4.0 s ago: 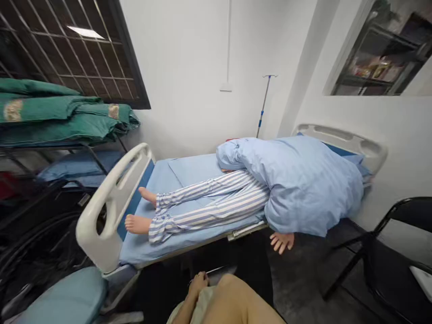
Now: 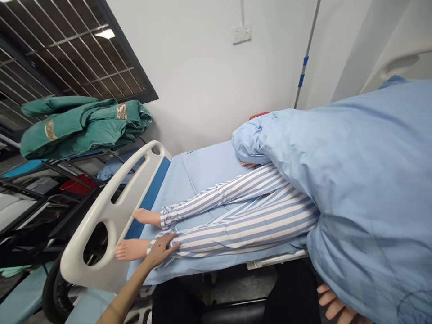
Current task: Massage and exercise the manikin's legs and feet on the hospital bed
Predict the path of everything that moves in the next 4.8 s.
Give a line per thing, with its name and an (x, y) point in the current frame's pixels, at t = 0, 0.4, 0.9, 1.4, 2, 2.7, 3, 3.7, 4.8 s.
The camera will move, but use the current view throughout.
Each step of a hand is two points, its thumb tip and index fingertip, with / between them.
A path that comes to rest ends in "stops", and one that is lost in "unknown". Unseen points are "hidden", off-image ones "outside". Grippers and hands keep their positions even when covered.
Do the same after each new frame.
left hand: (175, 244)/(176, 233) (160, 255)/(167, 241) (165, 251)/(170, 242) unknown

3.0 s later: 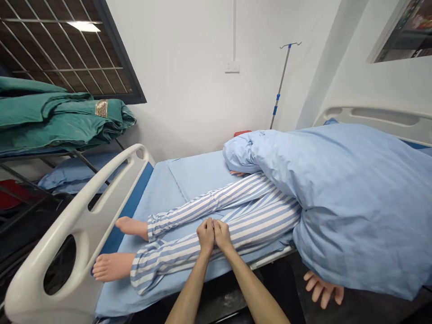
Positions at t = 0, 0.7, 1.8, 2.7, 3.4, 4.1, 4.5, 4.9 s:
left hand: (210, 218)/(210, 230) (231, 218)/(230, 228) (253, 212)/(251, 222) (150, 231)/(156, 243) (177, 228)/(177, 242) (197, 218)/(195, 230) (208, 218)/(206, 229) (221, 215)/(219, 226)
right hand: (216, 218)/(216, 230) (236, 216)/(235, 225) (269, 200)/(267, 206) (157, 239)/(158, 251) (185, 229)/(188, 240) (206, 214)/(207, 226) (217, 212)/(219, 224) (229, 210)/(231, 221)

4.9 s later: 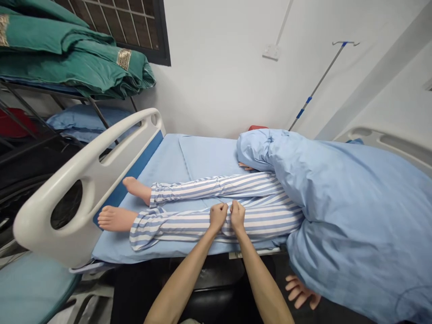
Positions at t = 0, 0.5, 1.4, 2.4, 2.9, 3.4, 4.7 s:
left hand: (225, 203)/(220, 211) (238, 207)/(234, 216) (270, 204)/(268, 214) (164, 215)/(165, 218) (160, 205)/(160, 211) (159, 205)/(156, 215) (189, 204)/(187, 215)
right hand: (234, 200)/(233, 211) (249, 202)/(248, 213) (280, 204)/(277, 214) (204, 207)/(203, 214) (173, 207)/(174, 213) (158, 210)/(158, 215) (193, 201)/(193, 213)

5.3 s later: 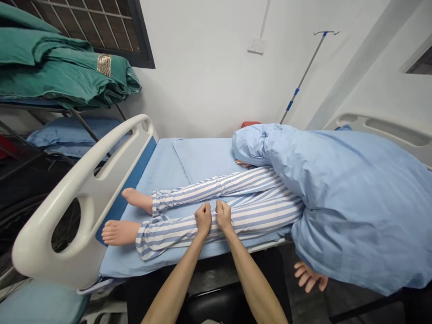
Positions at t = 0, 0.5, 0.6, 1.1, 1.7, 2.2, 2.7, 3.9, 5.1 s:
manikin's right leg in striped pajamas: (211, 188) (211, 188) (211, 188) (211, 188) (211, 188) (211, 188) (211, 188) hidden (237, 134)
left hand: (208, 200)/(208, 211) (220, 202)/(218, 212) (222, 201)/(220, 212) (238, 201)/(235, 210) (256, 198)/(254, 208) (267, 196)/(268, 206) (217, 205)/(218, 212) (178, 228)/(183, 223) (224, 59)/(205, 50)
right hand: (218, 200)/(217, 211) (230, 201)/(229, 212) (233, 200)/(232, 211) (244, 200)/(245, 210) (264, 197)/(262, 206) (287, 190)/(284, 198) (280, 193)/(278, 200) unknown

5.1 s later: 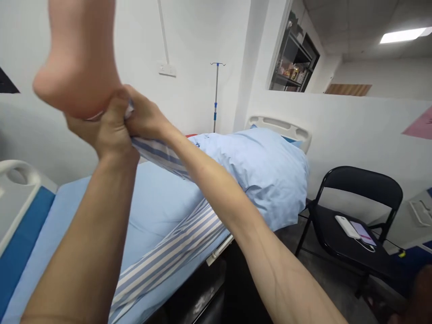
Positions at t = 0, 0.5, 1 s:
manikin's right leg in striped pajamas: (162, 155) (154, 201) (157, 225)
left hand: (100, 100)/(80, 88) (55, 231)/(42, 231) (77, 287)/(97, 280)
right hand: (117, 104)/(113, 99) (68, 247)/(61, 223) (88, 298)/(85, 280)

